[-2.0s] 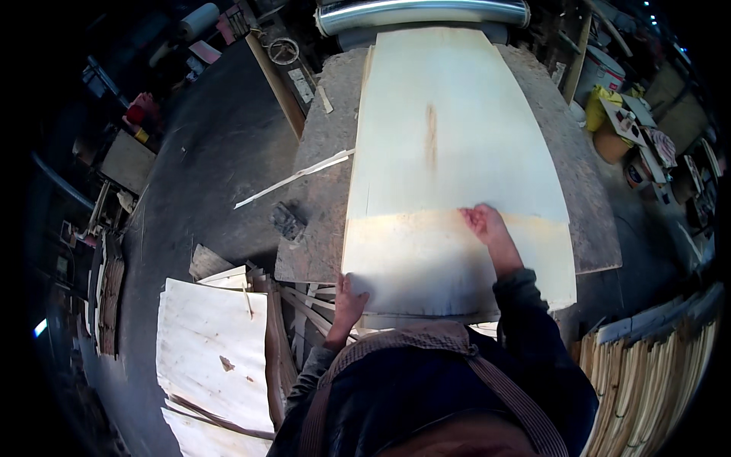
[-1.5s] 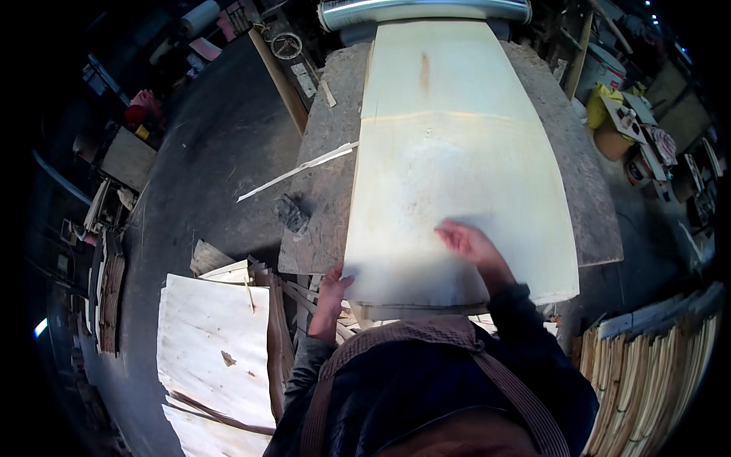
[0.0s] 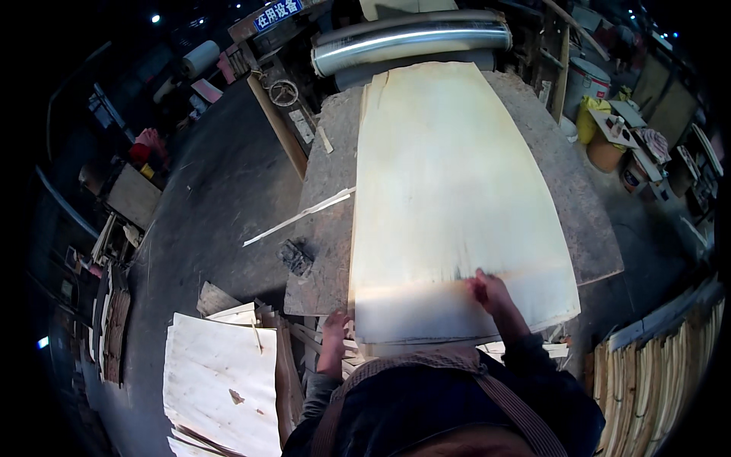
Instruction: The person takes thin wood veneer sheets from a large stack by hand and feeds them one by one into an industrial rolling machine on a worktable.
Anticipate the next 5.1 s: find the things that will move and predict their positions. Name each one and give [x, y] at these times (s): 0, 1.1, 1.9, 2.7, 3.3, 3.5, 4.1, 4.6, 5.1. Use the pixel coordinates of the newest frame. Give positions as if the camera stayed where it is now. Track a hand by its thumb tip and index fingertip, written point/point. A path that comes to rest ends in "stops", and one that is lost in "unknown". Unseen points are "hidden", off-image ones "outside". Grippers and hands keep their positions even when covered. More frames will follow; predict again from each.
plain pale veneer sheet: [448, 166] [445, 196] [444, 196] [438, 207] stops
right hand: [480, 271]/[472, 279] [500, 327]/[488, 324] [506, 310]/[498, 315] unknown

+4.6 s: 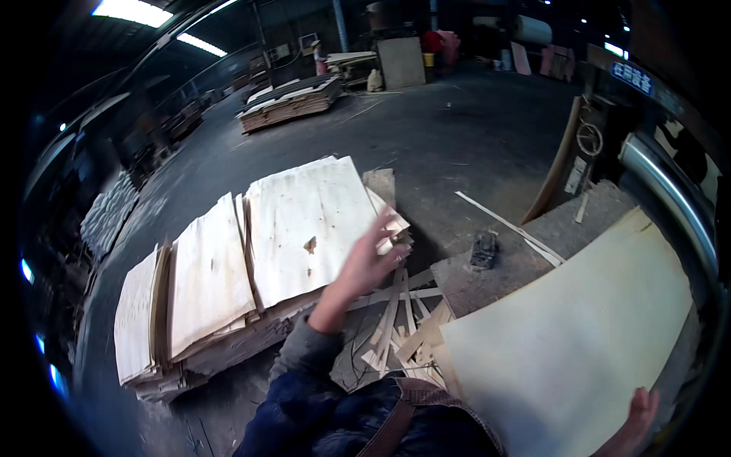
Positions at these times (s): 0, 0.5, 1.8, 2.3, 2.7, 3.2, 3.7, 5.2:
plain pale veneer sheet: [577, 337] [577, 337] [577, 337] [577, 337] [588, 356] [585, 355] [610, 344] [624, 337]
left hand: [407, 241]/[397, 197] [333, 236]/[329, 220] [452, 307]/[451, 294] [458, 308]/[459, 300] [466, 313]/[478, 306] [471, 301]/[485, 293] [454, 334]/[466, 317] [449, 339]/[459, 313]
right hand: [644, 422]/[649, 400] [527, 371]/[534, 360] outside outside [507, 447]/[508, 443] [484, 441]/[475, 432] [529, 423]/[521, 420] [548, 416]/[538, 413]

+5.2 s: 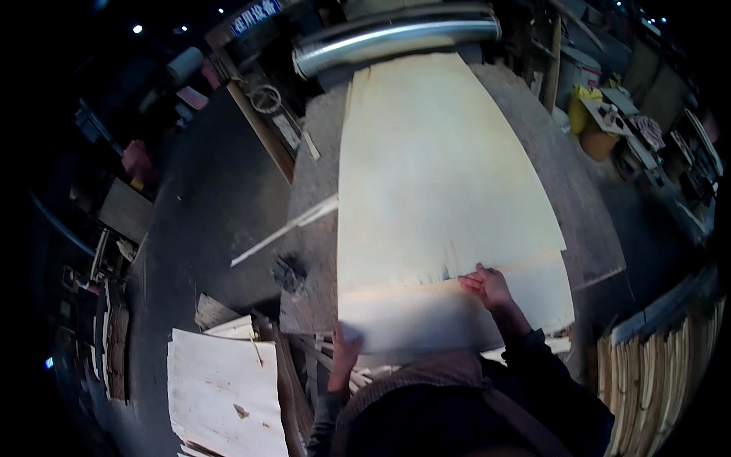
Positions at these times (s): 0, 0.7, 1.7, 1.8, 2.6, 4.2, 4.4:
plain pale veneer sheet: [434, 163] [433, 118] [382, 66] [382, 66] hidden hidden hidden
pale veneer sheet with a split end: [440, 314] [440, 314] [426, 204] [429, 201] [448, 201] [405, 189] [406, 210]
left hand: [360, 340]/[338, 322] [359, 339]/[339, 322] [323, 318]/[322, 305] [325, 318]/[324, 305] [366, 229]/[373, 225] [386, 275]/[394, 267] [443, 298]/[460, 295]
right hand: [480, 264]/[473, 273] [460, 204]/[452, 209] [475, 329]/[464, 334] [475, 326]/[465, 331] [529, 301]/[514, 312] [513, 246]/[507, 240] [506, 316]/[498, 297]

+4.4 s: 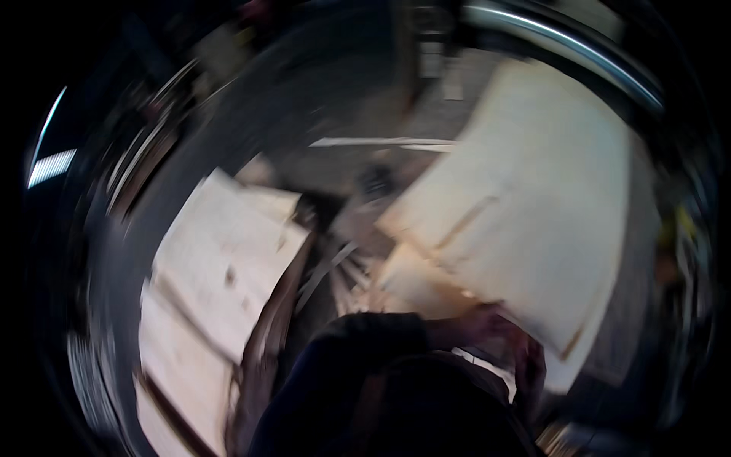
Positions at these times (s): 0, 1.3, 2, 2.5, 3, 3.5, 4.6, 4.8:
pale veneer sheet with a split end: [531, 206] [597, 105] hidden hidden hidden hidden hidden hidden
plain cream veneer sheet: [417, 286] [552, 245] [570, 226] [589, 167] [588, 115] [588, 115] hidden hidden
pale veneer sheet with a small crack: hidden hidden hidden [501, 291] [536, 248] [561, 225] [611, 112] [611, 112]
left hand: [500, 301]/[513, 309] [406, 252]/[412, 236] [403, 227]/[409, 203] [408, 269]/[397, 240] [403, 249]/[411, 236] [394, 234]/[396, 218] [399, 251]/[410, 230] [394, 238]/[403, 213]
right hand: [531, 354]/[536, 333] [484, 349]/[466, 351] [499, 335]/[482, 338] [557, 236]/[550, 231] [482, 335]/[466, 335] [501, 335]/[492, 332] [488, 345]/[473, 345] [500, 347]/[486, 343]

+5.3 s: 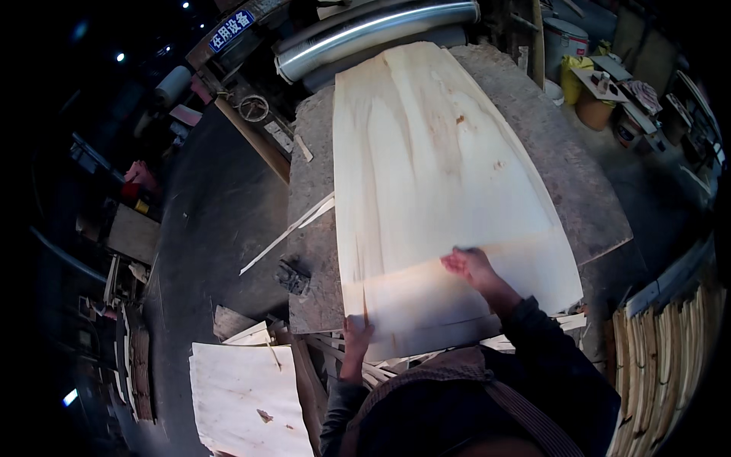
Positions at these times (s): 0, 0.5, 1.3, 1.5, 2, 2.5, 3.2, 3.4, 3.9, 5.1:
veneer sheet with tan grain bands: [428, 154] [409, 110] [376, 60] hidden hidden hidden hidden hidden hidden hidden
veneer sheet with small knots and brown slits: [445, 303] [445, 303] [428, 182] [427, 158] [407, 125] [379, 90] hidden hidden hidden hidden
veneer sheet with small knot holes: hidden hidden [417, 335] [417, 335] [417, 335] [376, 274] [416, 220] [410, 222] [426, 153] [369, 66]
dark-streaked knotty veneer sheet: hidden hidden hidden hidden hidden hidden hidden hidden [451, 300] [434, 206]
left hand: [371, 326]/[355, 316] [349, 320]/[343, 313] [337, 315]/[333, 308] [376, 329]/[355, 316] [377, 329]/[354, 316] [354, 322]/[349, 311] [372, 329]/[358, 325] [365, 323]/[360, 320] [373, 324]/[352, 310] [374, 328]/[363, 314]
right hand: [456, 247]/[450, 252] [441, 255]/[435, 250] [475, 296]/[463, 303] [468, 258]/[460, 265] [450, 220]/[447, 216] [477, 328]/[470, 339] [479, 332]/[473, 342] [481, 332]/[474, 340] [457, 247]/[452, 253] [484, 333]/[477, 343]

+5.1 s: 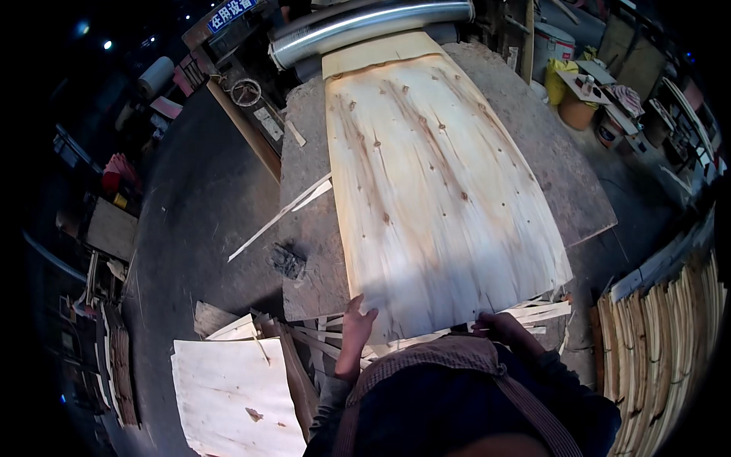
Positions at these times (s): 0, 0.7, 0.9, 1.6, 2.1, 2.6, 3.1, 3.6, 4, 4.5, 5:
dark-streaked knotty veneer sheet: [434, 189] [436, 186] [434, 187] [415, 125] [414, 120] [411, 119] [394, 78] [375, 53] hidden hidden hidden
streaked knotty veneer sheet: hidden hidden hidden [449, 252] [449, 252] [449, 252] [444, 202] [427, 185] [425, 136] [404, 90] [376, 62]
grainy veneer sheet with dark knots: hidden hidden hidden hidden hidden hidden hidden hidden [449, 283] [449, 283] [436, 195]
left hand: [376, 311]/[363, 297] [358, 300]/[358, 299] [353, 291]/[355, 290] [371, 298]/[353, 287] [358, 285]/[354, 283] [364, 286]/[352, 280] [353, 270]/[349, 269] [336, 250]/[331, 246] [377, 298]/[357, 282] [369, 295]/[358, 283] [364, 273]/[354, 257]
right hand: [483, 314]/[477, 324] [492, 313]/[483, 323] [492, 313]/[483, 323] [446, 205]/[439, 207] [471, 297]/[463, 303] [474, 192]/[472, 191] [473, 240]/[463, 242] [491, 299]/[480, 308] [457, 222]/[450, 228] [439, 227]/[432, 228] [488, 310]/[480, 329]

